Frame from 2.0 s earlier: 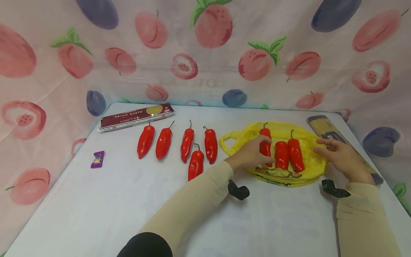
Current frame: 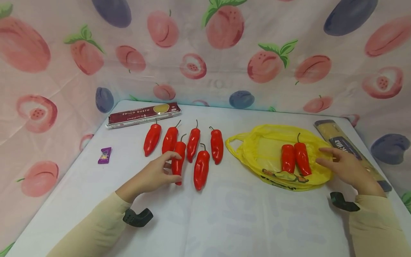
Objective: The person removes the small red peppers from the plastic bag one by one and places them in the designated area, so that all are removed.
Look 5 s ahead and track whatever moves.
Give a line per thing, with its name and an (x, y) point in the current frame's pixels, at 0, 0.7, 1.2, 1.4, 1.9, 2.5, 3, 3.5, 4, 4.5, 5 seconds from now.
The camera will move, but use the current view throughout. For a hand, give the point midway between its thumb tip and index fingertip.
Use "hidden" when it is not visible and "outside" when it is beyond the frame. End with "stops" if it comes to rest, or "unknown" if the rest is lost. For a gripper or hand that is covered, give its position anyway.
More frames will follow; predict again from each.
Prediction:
red pepper with stem: (179, 160) (178, 165) (178, 165) (178, 165) (178, 165) (172, 165) (175, 166) (175, 165) (172, 164) stops
left hand: (183, 169) (183, 174) (183, 174) (184, 174) (184, 173) (177, 171) (179, 171) (179, 171) (177, 167) (209, 164) (260, 162)

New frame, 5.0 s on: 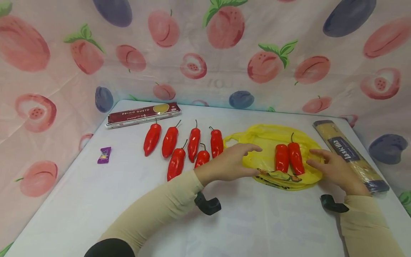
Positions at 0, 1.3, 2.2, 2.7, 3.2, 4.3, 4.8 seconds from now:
stemless red pepper: (281, 158) (282, 157) (280, 157) (278, 155) (279, 154) (274, 145) (257, 138)
left hand: (260, 161) (285, 160) (285, 161) (287, 162) (283, 163) (279, 155) (260, 149)

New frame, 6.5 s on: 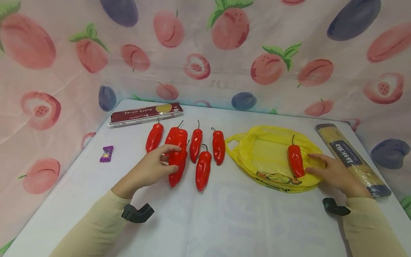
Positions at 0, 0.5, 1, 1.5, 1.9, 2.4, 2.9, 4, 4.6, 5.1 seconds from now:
stemless red pepper: (177, 148) (160, 154) (151, 158) (152, 161) (152, 163) stops
left hand: (180, 159) (163, 165) (155, 168) (156, 171) (157, 172) (157, 173) (156, 172) (174, 159) (212, 161) (253, 153)

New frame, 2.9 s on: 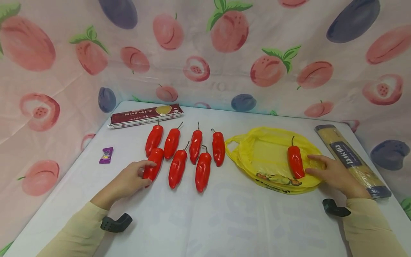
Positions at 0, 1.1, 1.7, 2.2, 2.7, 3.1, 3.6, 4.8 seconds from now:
left hand: (156, 174) (174, 161) (212, 162) (253, 154) (287, 143) (296, 145) (294, 151) (300, 167)

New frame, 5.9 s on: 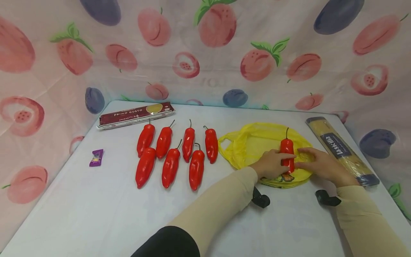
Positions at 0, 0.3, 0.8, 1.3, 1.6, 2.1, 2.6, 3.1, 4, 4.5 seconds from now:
red pepper with stem: (287, 155) (283, 153) (276, 147) (269, 135) (254, 131) (227, 129) (200, 131) (174, 134) (129, 149) (122, 161)
left hand: (293, 163) (291, 161) (286, 154) (276, 141) (260, 138) (232, 136) (206, 139) (179, 142) (137, 156) (129, 168)

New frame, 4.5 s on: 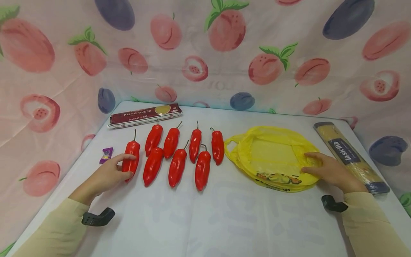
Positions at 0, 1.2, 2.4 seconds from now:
left hand: (137, 167) (140, 171) (137, 151)
right hand: (304, 161) (304, 161) (312, 153)

